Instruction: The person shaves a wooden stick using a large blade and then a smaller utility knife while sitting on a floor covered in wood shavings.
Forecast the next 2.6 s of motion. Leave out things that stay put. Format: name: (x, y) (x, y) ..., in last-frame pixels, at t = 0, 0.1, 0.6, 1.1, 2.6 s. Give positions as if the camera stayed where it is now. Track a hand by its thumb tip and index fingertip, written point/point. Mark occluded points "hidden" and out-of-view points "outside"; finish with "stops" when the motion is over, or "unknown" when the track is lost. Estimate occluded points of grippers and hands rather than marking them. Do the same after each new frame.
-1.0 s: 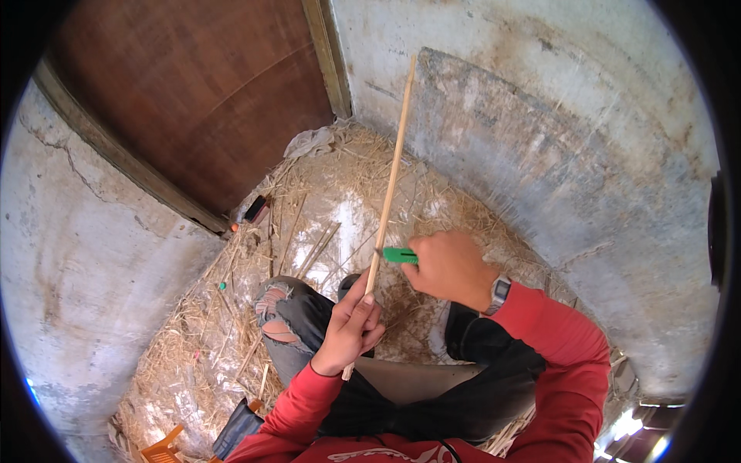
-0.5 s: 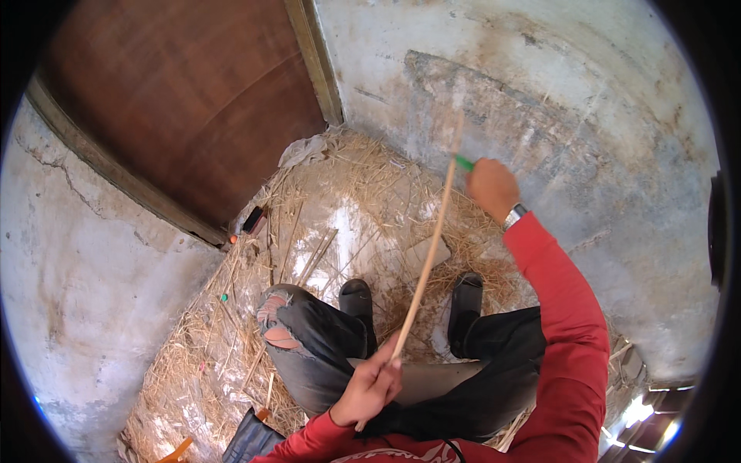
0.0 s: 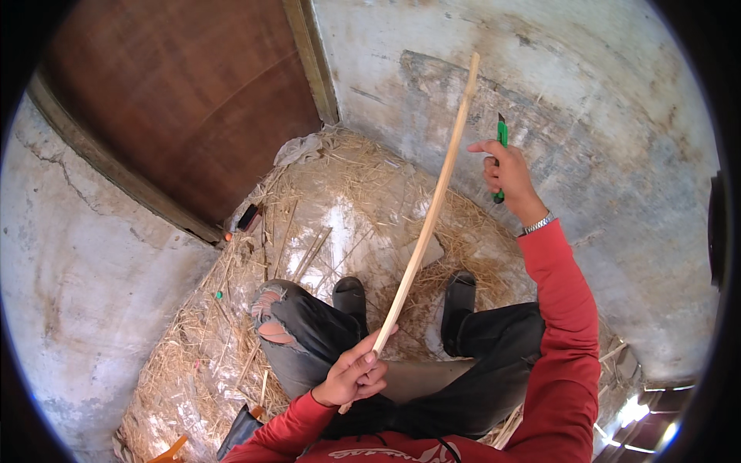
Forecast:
long thin wooden stick: (426, 234) (422, 234) (415, 226) (381, 214) (379, 229)
green utility knife: (502, 150) (492, 156) (462, 171) (394, 272) (394, 266)
left hand: (373, 354)/(394, 328) (373, 349)/(396, 325) (386, 328)/(399, 305) (376, 291)/(374, 264) (372, 292)/(383, 273)
right hand: (482, 146)/(475, 156) (470, 151)/(462, 161) (432, 187)/(441, 199) (400, 281)/(417, 277) (410, 272)/(420, 268)

